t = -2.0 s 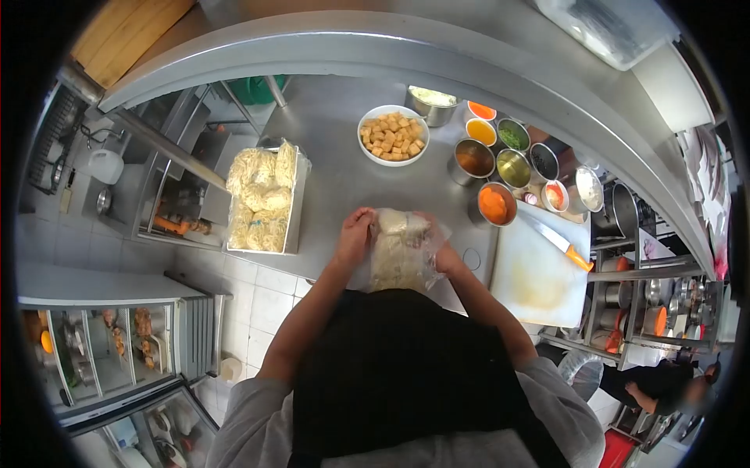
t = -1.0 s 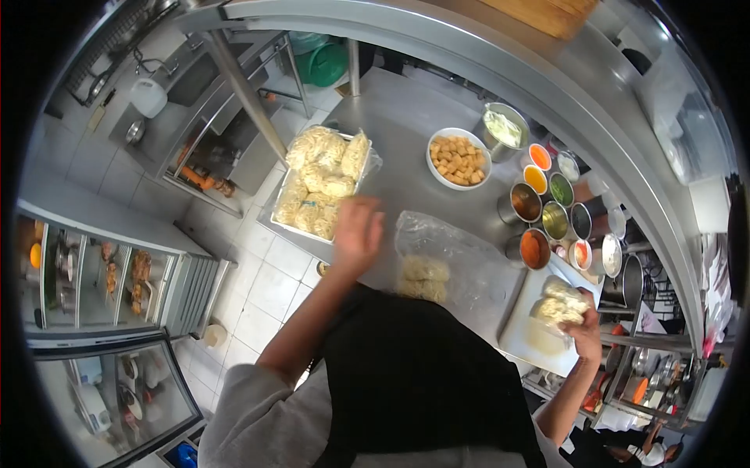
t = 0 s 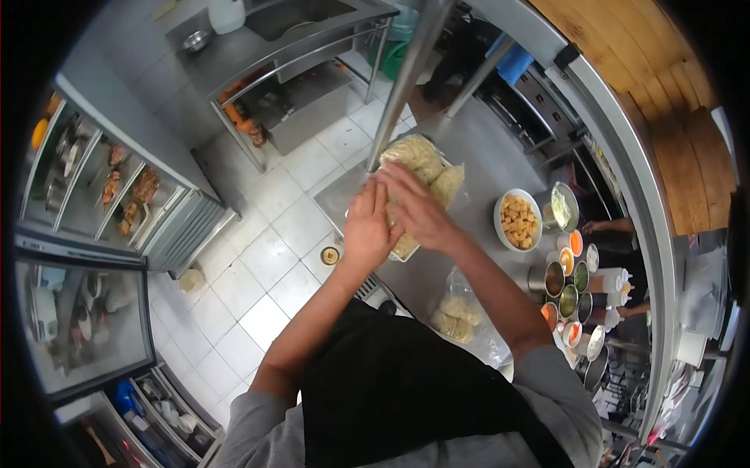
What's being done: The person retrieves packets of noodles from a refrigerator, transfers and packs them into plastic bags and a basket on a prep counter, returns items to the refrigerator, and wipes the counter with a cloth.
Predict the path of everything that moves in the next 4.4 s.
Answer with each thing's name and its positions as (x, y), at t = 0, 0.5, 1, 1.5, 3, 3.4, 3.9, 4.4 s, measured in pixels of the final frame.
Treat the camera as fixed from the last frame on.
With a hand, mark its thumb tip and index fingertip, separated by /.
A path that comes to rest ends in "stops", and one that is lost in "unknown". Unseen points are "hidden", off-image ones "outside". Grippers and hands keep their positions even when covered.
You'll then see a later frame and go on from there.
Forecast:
clear plastic bag: (469, 316) (469, 316) (474, 306) (464, 301) (337, 282) (331, 214) (359, 255) (357, 254)
wrapped noodle packets: (390, 216) (428, 214) hidden hidden (408, 209) hidden hidden hidden
wrapped noodle packets: (457, 318) (457, 318) (457, 318) (474, 324) (512, 284) (422, 187) hidden hidden
left hand: (400, 218)/(381, 180) (402, 215)/(392, 184) (447, 312)/(436, 308) (432, 313)/(434, 291) (268, 243)/(257, 264) (317, 199)/(319, 165) (386, 227)/(430, 179) (395, 213)/(413, 179)
right hand: (394, 204)/(383, 174) (463, 223)/(461, 206) (489, 348)/(490, 343) (469, 346)/(474, 312) (541, 301)/(512, 258) (417, 205)/(426, 172) (463, 232)/(480, 226) (405, 231)/(449, 222)

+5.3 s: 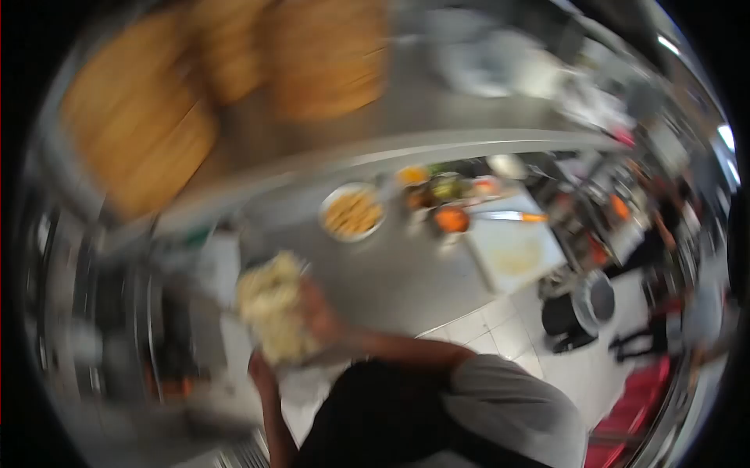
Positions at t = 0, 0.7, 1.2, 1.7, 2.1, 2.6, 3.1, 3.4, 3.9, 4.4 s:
clear plastic bag: (305, 384) (316, 382) (323, 451) outside outside outside outside outside outside hidden
white basket of noodle packets: (279, 310) (298, 309) (311, 336) (288, 451) outside outside outside outside outside outside
left hand: (259, 355)/(264, 350) (283, 346)/(286, 347) (320, 389)/(312, 378) outside outside outside outside outside outside unknown
right hand: (294, 312)/(295, 281) (317, 296)/(315, 299) (339, 319)/(315, 310) (291, 421)/(280, 422) outside outside outside outside outside outside

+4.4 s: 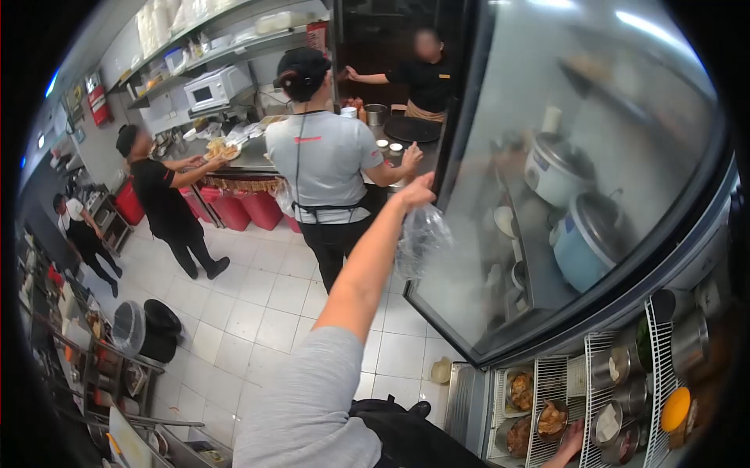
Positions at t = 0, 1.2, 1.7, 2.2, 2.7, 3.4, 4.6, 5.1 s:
clear plastic bag: (423, 241) (282, 440) (292, 433) (261, 433) (179, 415) (168, 369) (100, 313) hidden
glass refrigerator door: (562, 175) (520, 449) (577, 437) outside stops
left hand: (434, 200)/(448, 179) (272, 426)/(265, 427) (283, 416)/(277, 415) (235, 412)/(236, 416) (160, 391)/(170, 394) (166, 369)/(170, 365) (102, 314)/(97, 314) (120, 315)/(117, 312)

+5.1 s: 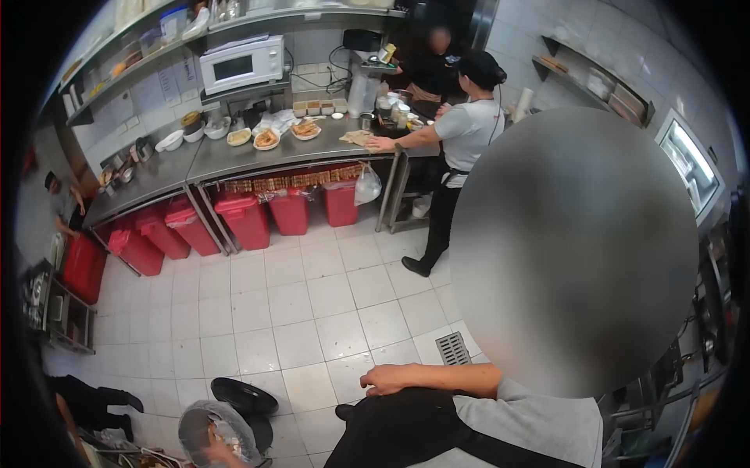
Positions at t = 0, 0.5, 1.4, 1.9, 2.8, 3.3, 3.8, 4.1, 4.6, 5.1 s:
grey-green cloth: hidden hidden hidden (625, 446) outside outside stops
thin rubber band: hidden hidden hidden outside outside hidden hidden hidden (505, 459) hidden
left hand: (221, 438)/(211, 438) (379, 404)/(371, 402) (450, 435)/(448, 438) outside outside outside outside outside (512, 461)/(508, 465) outside
right hand: (369, 395)/(364, 385) (448, 359)/(444, 355) (444, 352)/(448, 347) (479, 410)/(474, 407) (499, 413)/(493, 411) (514, 427)/(507, 427) (530, 451)/(524, 452) (517, 463)/(512, 465) (496, 460)/(495, 458) outside/(305, 467)

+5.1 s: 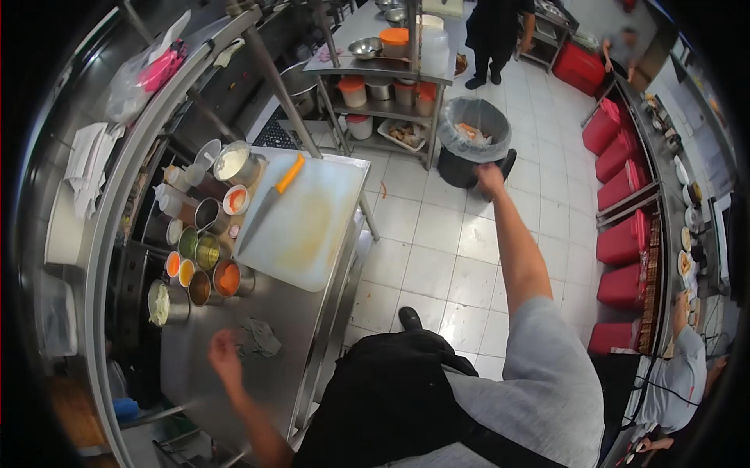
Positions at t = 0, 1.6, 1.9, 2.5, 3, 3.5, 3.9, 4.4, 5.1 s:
steel pot of cabbage: (166, 304) hidden (133, 429) hidden hidden hidden (40, 159) (116, 77) hidden
white paper tub of carrots: (64, 225) (64, 225) (64, 225) (46, 235) hidden hidden hidden (93, 74) hidden

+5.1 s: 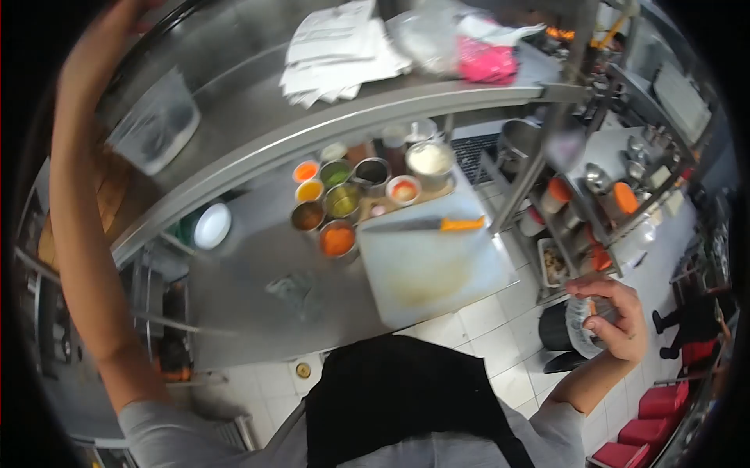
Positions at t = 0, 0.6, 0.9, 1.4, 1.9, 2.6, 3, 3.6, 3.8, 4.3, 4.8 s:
grey-green cloth: (296, 292) (290, 284) (226, 284) (317, 382) (281, 194) (375, 366) (404, 367) (380, 247) (424, 317) (325, 314) (344, 311)
left hand: outside (315, 297)/(304, 279) (227, 283)/(220, 273) (309, 367)/(321, 371) (284, 202)/(286, 192) (362, 354)/(375, 352) (396, 363)/(404, 363) (379, 253)/(384, 243) (415, 324)/(423, 325) (315, 304)/(326, 294) (350, 329)/(345, 315)
right hand: (583, 326)/(584, 291) (373, 342)/(365, 327) (319, 340)/(317, 328) (307, 378)/(308, 368) (319, 403)/(322, 397) (318, 430)/(319, 424) outside (329, 464)/(331, 460) (333, 454)/(335, 451) (397, 348)/(403, 344) (455, 232)/(453, 223)

